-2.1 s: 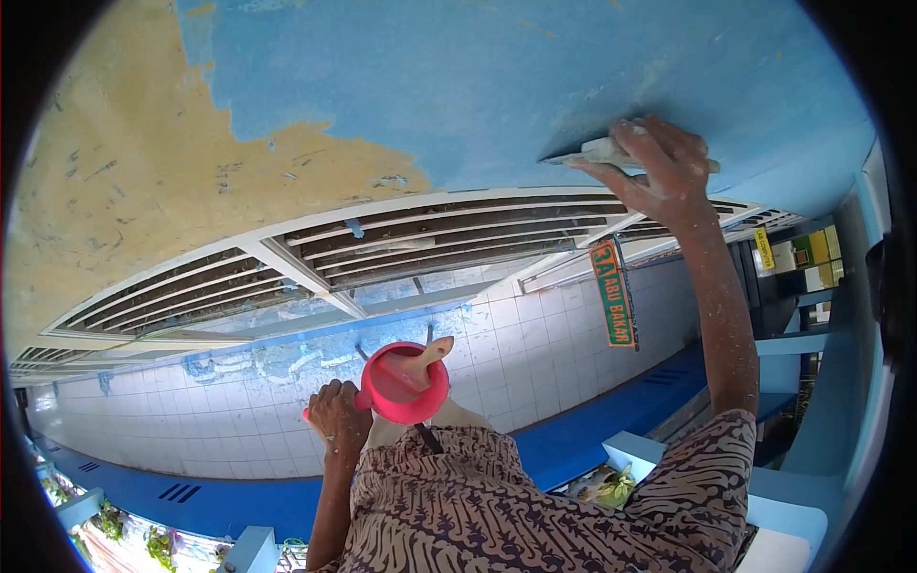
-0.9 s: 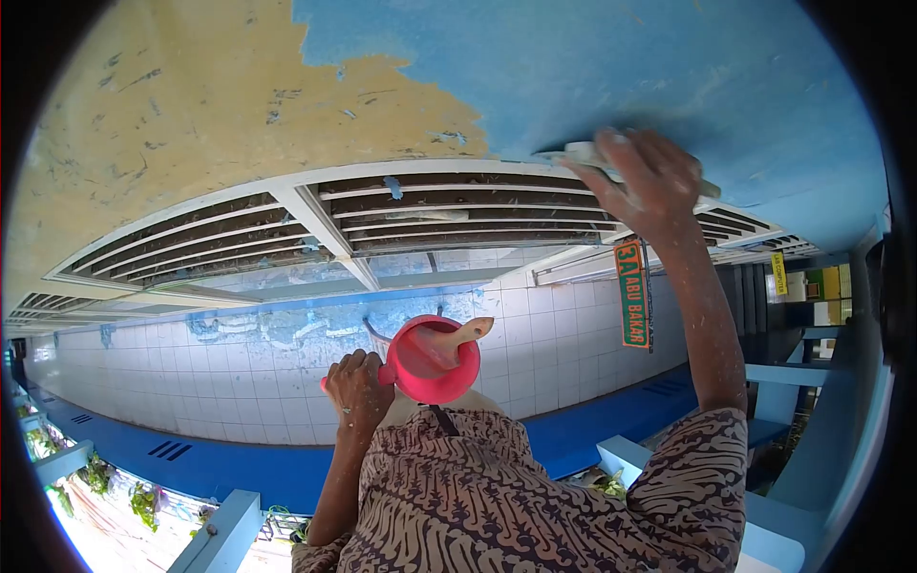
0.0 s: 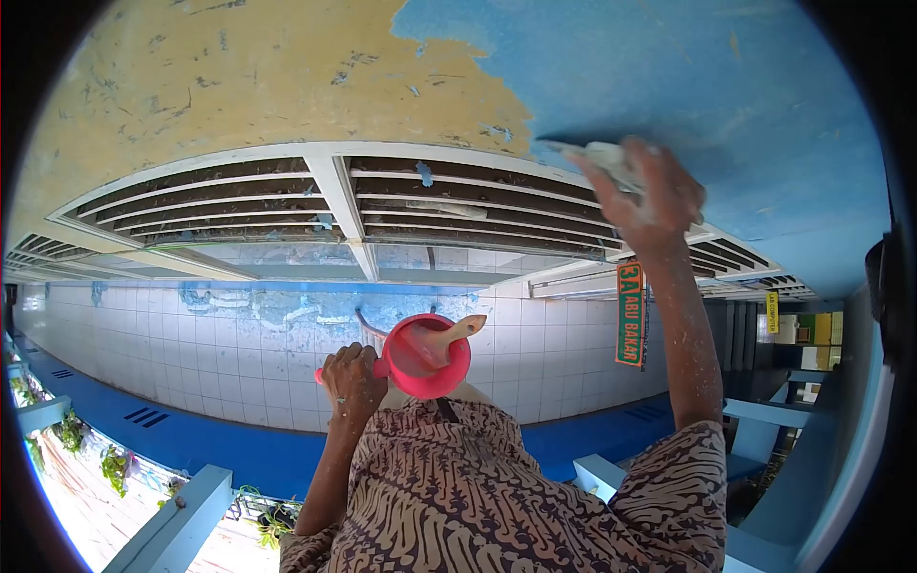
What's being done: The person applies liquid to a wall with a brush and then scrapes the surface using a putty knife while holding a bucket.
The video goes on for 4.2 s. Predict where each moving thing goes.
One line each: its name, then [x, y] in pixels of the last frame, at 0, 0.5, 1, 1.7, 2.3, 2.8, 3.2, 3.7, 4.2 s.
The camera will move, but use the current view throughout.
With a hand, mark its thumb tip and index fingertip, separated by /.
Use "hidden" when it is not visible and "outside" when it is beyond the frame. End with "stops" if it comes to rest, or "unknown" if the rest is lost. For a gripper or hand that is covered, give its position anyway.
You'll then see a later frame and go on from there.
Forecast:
wide metal putty knife: [616, 166] [639, 176] [701, 179] [792, 193] [704, 224] [703, 293] [641, 184] [661, 177] [728, 209]
pink handled bucket with paintbrush: [427, 355] [424, 352] [443, 351] [547, 250] [548, 174] [539, 178] [482, 128] [450, 128] [453, 125]
left hand: [375, 364]/[370, 365] [373, 358]/[366, 362] [392, 350]/[383, 355] [464, 200]/[468, 193] [477, 104]/[491, 95] [490, 95]/[511, 90] [470, 42]/[449, 8] [427, 34]/[400, 4] [454, 35]/[390, 4]
right hand: [578, 162]/[610, 144] [607, 166]/[641, 155] [670, 168]/[709, 155] [758, 180]/[791, 182] [702, 210]/[725, 217] [701, 300]/[701, 290] [594, 204]/[677, 198] [632, 167]/[699, 194] [685, 192]/[731, 223]

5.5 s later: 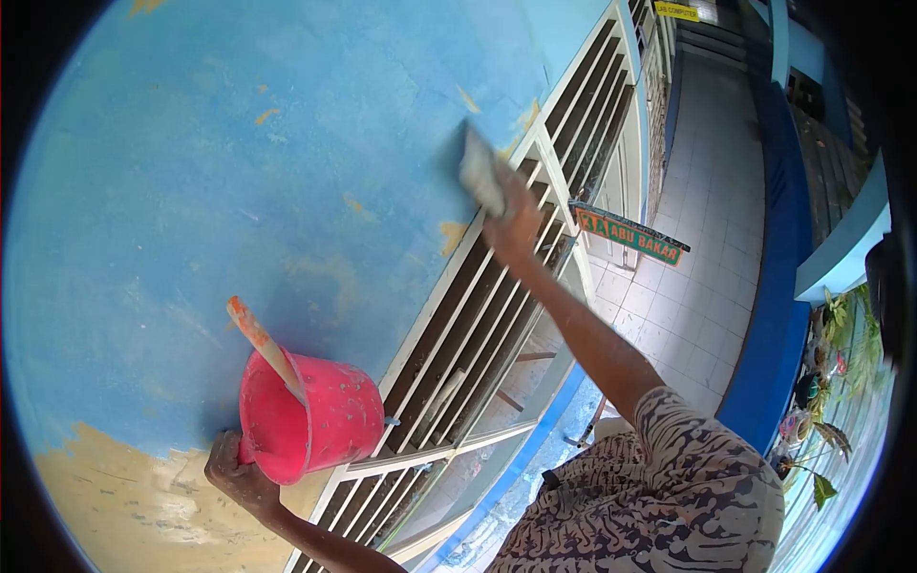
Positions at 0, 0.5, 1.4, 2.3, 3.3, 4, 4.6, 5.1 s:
wide metal putty knife: [481, 172] [540, 89] [454, 253] [322, 66] [78, 197] [35, 260] hidden [390, 211]
pink handled bucket with paintbrush: [307, 415] [308, 418] [308, 421] [317, 447] [421, 508] [461, 501] [485, 479] [481, 466]
left hand: [257, 430]/[243, 458] [261, 429]/[243, 456] [258, 428]/[245, 454] [274, 473]/[265, 480] [392, 541]/[392, 546] [433, 532]/[437, 536] [455, 505]/[453, 513] [442, 493]/[436, 497]
right hand: [499, 201]/[506, 152] [543, 125]/[544, 84] [466, 251]/[463, 208] [358, 89]/[332, 31] [135, 176]/[52, 202] unknown

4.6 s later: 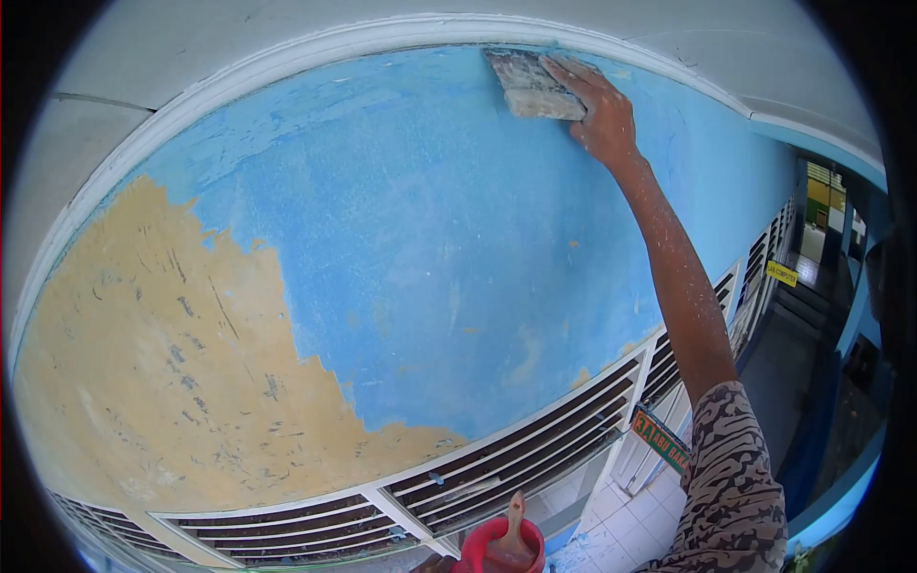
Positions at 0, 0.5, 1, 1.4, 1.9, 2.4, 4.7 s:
wide metal putty knife: [542, 85] [580, 341] [639, 270] [652, 196] [655, 155] [657, 113] hidden
pink handled bucket with paintbrush: [503, 550] [513, 536] [527, 542] [524, 538] [518, 529] [512, 520] hidden
left hand: [464, 560]/[453, 567] [467, 543]/[461, 545] [484, 547]/[473, 553] [482, 545]/[473, 549] unknown
right hand: [568, 123]/[544, 66] [592, 343]/[578, 325] [638, 283]/[649, 256] [658, 228]/[665, 190] unknown

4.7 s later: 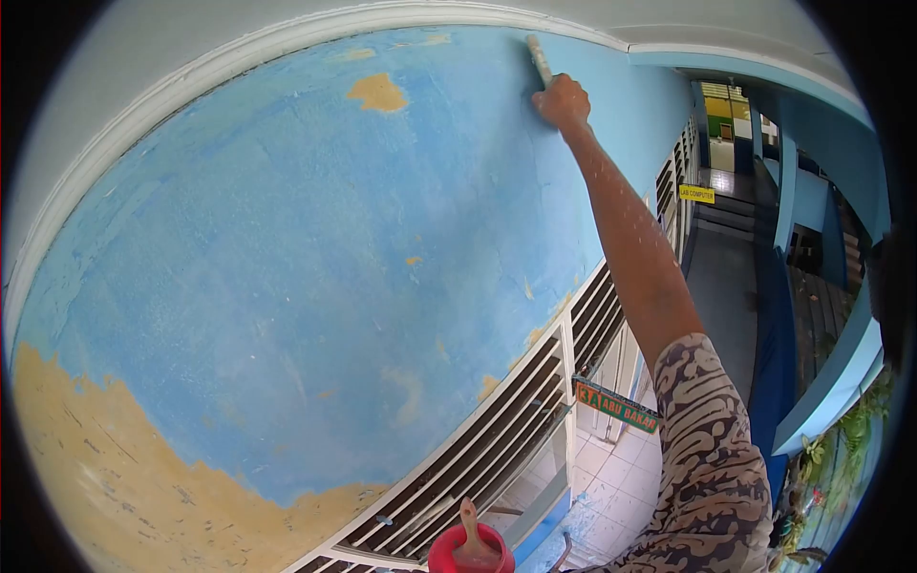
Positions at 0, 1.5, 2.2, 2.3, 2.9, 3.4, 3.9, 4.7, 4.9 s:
wide metal putty knife: hidden [564, 252] [558, 273] [551, 282] [475, 393] [445, 352] [461, 327] [253, 241] [209, 441]
pink handled bucket with paintbrush: hidden [334, 422] [330, 402] [332, 401] [329, 406] [359, 548] outside outside outside

